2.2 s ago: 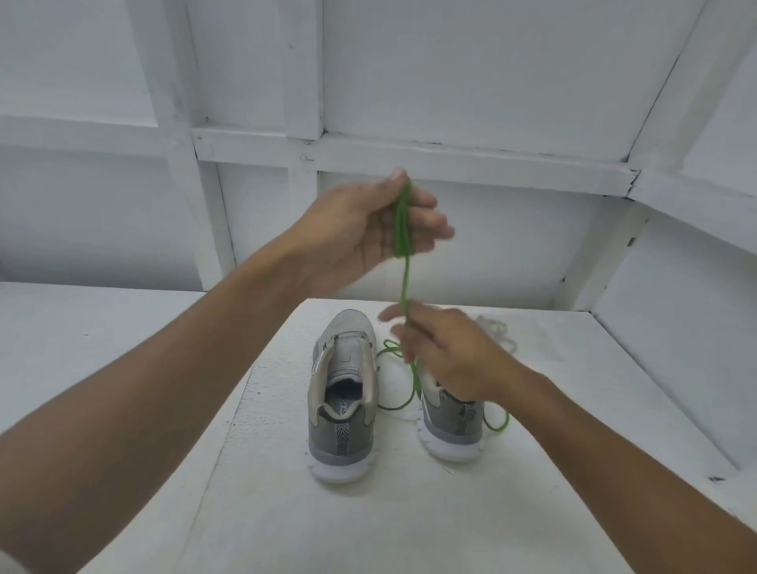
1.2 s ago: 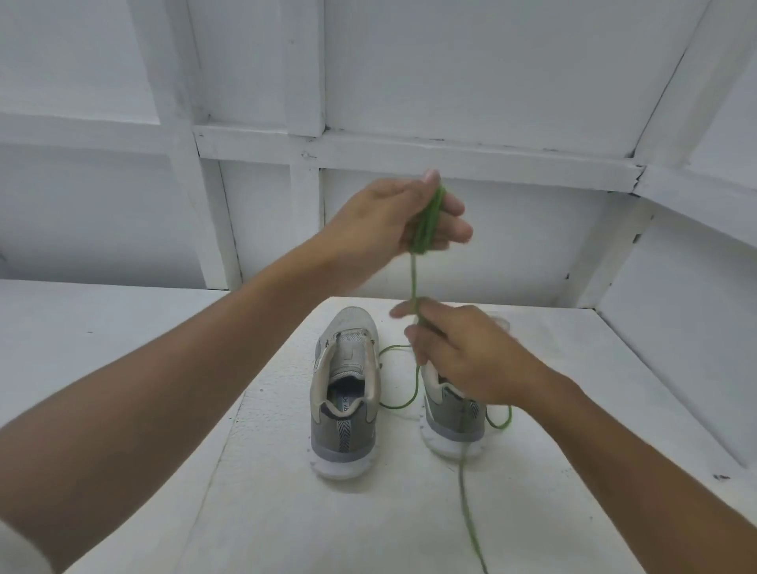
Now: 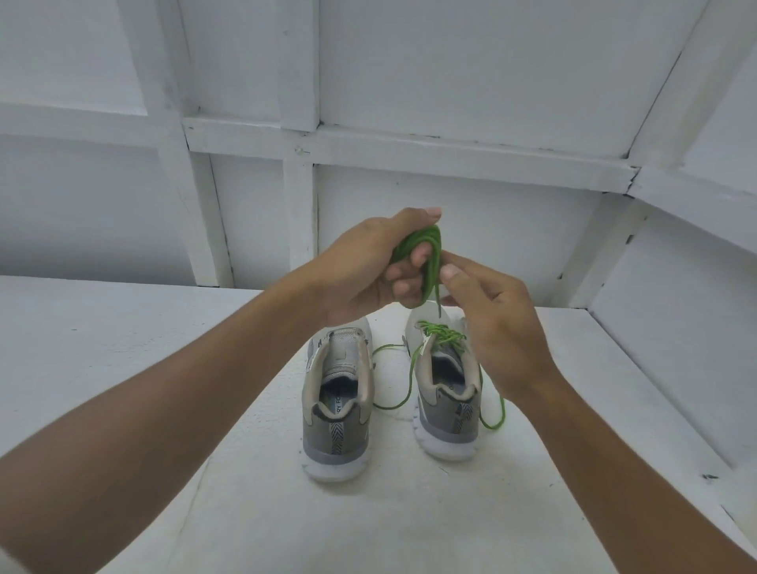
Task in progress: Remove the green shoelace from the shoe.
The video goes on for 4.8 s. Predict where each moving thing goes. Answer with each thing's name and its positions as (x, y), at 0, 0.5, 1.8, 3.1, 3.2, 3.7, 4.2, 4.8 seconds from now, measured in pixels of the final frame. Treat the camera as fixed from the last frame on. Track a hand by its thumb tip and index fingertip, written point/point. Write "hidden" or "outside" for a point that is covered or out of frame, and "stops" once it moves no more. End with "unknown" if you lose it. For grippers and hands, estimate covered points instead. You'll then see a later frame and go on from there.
coiled green shoelace: (427, 254) (442, 279) (543, 412) (590, 423) stops
gray sneaker with green lace: (445, 381) (445, 381) (447, 383) (450, 396) stops
left hand: (439, 215)/(414, 264) (450, 227)/(439, 285) (429, 353)/(428, 362) (431, 350)/(429, 356) (432, 348)/(428, 353) (430, 345)/(431, 353) (420, 344)/(425, 357) (417, 347)/(419, 354)
right hand: (441, 264)/(414, 249) (447, 279)/(436, 267) (543, 405)/(557, 406) (455, 354)/(445, 342) (446, 352)/(439, 349) (433, 353)/(433, 351) (465, 331)/(460, 316) (477, 314)/(475, 315)

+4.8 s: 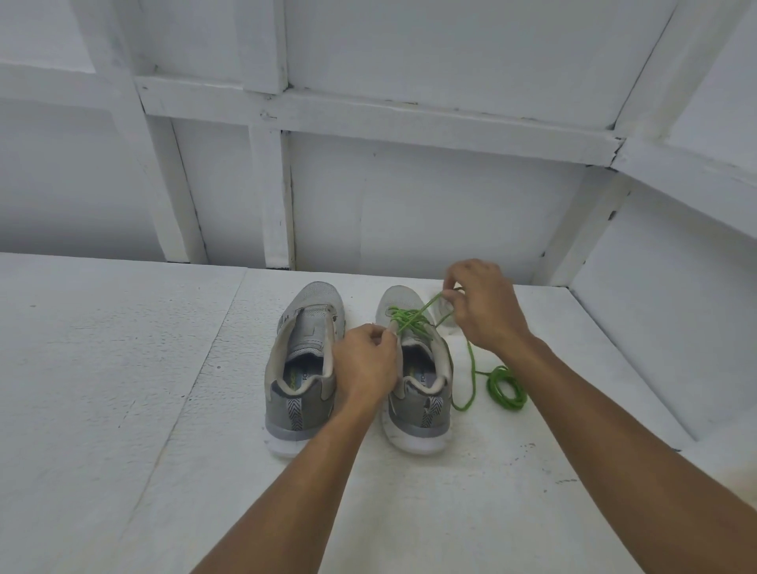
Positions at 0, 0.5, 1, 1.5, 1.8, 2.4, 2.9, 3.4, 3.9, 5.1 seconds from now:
green shoelace: (413, 318) (399, 318) (397, 317) (417, 318) (419, 321) (440, 329) (412, 318) (432, 327) (404, 314) (411, 319)
left hand: (385, 323)/(388, 330) (385, 324)/(389, 331) (383, 326)/(388, 331) (383, 323)/(387, 330) (386, 323)/(387, 331) (428, 328)/(423, 319) (373, 294)/(362, 289) (413, 317)/(416, 305) (328, 245)/(317, 244) (388, 307)/(387, 304)
right hand: (448, 290)/(446, 291) (411, 315)/(409, 312) (402, 332)/(398, 329) (485, 275)/(474, 279) (497, 287)/(491, 288) (436, 336)/(447, 349) (451, 340)/(452, 363) (453, 340)/(448, 360) (452, 339)/(450, 364) (442, 338)/(446, 353)

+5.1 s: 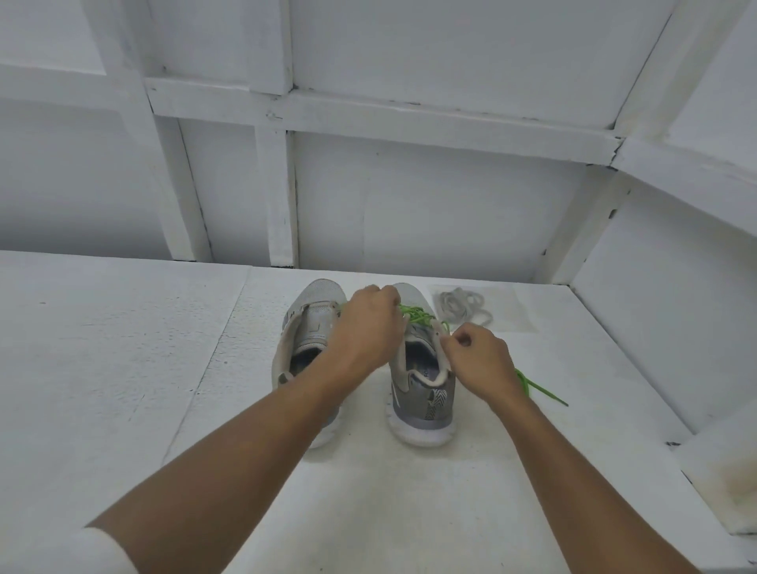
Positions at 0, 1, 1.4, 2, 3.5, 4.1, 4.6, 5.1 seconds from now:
green shoelace: (415, 315) (406, 311) (412, 311) (413, 312) (423, 316) (424, 316) (422, 317) (431, 322)
left hand: (392, 302)/(391, 300) (392, 317)/(397, 318) (393, 317)/(397, 317) (390, 318)/(387, 324) (391, 314)/(389, 326) (408, 309)/(415, 306) (399, 283)/(390, 281) (422, 313)/(420, 313)
right hand: (445, 333)/(449, 348) (420, 301)/(419, 280) (460, 276)/(464, 277) (437, 291)/(433, 294) (486, 275)/(486, 282) (431, 317)/(446, 336) (453, 321)/(454, 351) (451, 322)/(452, 353)

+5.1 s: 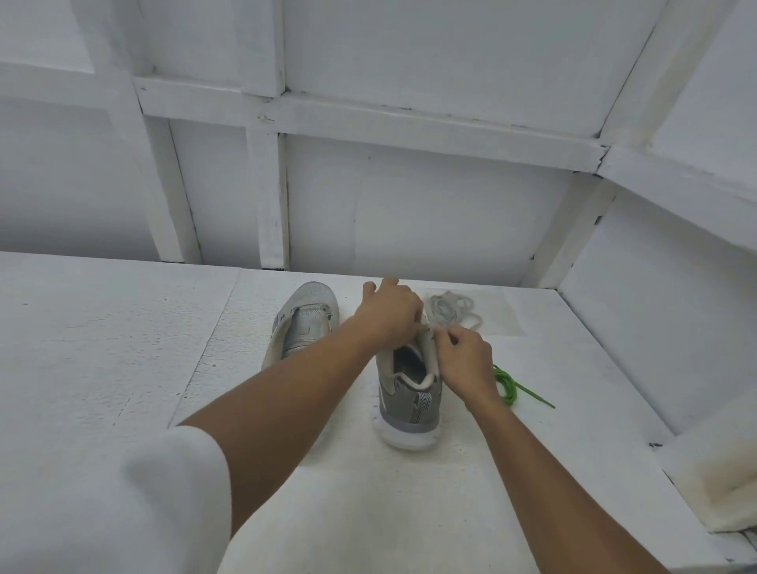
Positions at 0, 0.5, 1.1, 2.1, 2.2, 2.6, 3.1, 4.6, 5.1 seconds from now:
green shoelace: (421, 325) (418, 325) (402, 315) (397, 316) (399, 317) (399, 317) (400, 315) (395, 314) (391, 314)
left hand: (412, 317)/(411, 317) (416, 306)/(411, 290) (362, 261)/(353, 242) (366, 276)/(370, 273) (365, 304)/(368, 293) (366, 311)/(362, 319) (393, 317)/(384, 315) (379, 317)/(382, 316) (380, 318)/(384, 319)
right hand: (441, 325)/(442, 356) (442, 325)/(439, 353) (443, 325)/(443, 354) (442, 326)/(439, 352) (442, 325)/(437, 352) (436, 322)/(436, 346) (412, 315)/(405, 314) (407, 309)/(404, 309) (400, 316)/(402, 315)

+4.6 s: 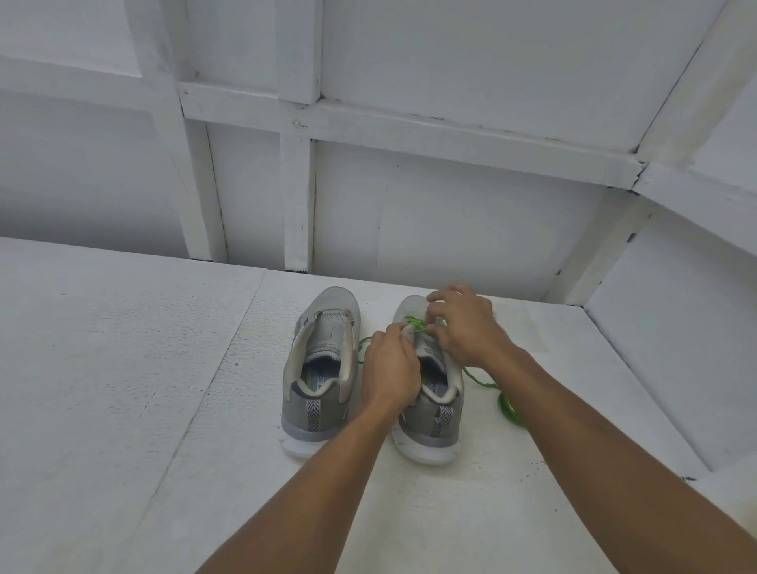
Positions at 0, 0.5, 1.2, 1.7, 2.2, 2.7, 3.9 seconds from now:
green shoelace: (418, 324) (414, 324) (418, 323) (418, 325) (430, 323) (446, 331) (433, 328)
left hand: (403, 327)/(405, 326) (403, 327)/(406, 328) (404, 325)/(408, 331) (402, 327)/(407, 333) (401, 327)/(404, 323) (399, 329)/(403, 323) (411, 304)/(408, 315)
right hand: (430, 319)/(427, 320) (423, 327)/(425, 326) (428, 314)/(433, 319) (422, 328)/(418, 318) (475, 299)/(471, 300) (534, 269)/(528, 266) (463, 341)/(464, 371)

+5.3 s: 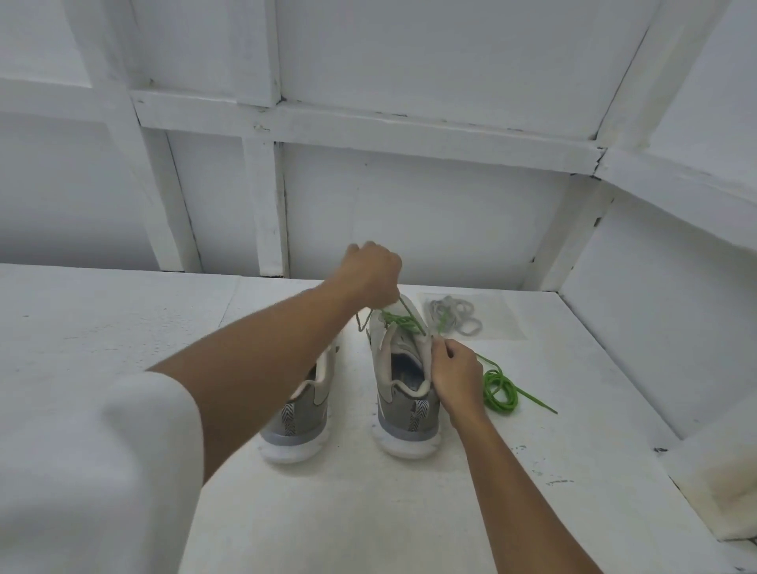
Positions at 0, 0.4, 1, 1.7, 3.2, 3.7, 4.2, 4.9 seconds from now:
green shoelace: (403, 321) (435, 325) (392, 319) (401, 324) (396, 320) (393, 319) (410, 321) (411, 320)
left hand: (387, 277)/(387, 274) (424, 328)/(424, 312) (366, 237)/(372, 235) (388, 305)/(377, 316) (369, 323)/(377, 335) (376, 319)/(381, 325) stops
right hand: (441, 335)/(438, 366) (439, 334)/(432, 364) (440, 335)/(438, 364) (429, 330)/(428, 350) (391, 328)/(395, 321) (403, 317)/(396, 299) (457, 292)/(459, 273) (431, 295)/(433, 274)

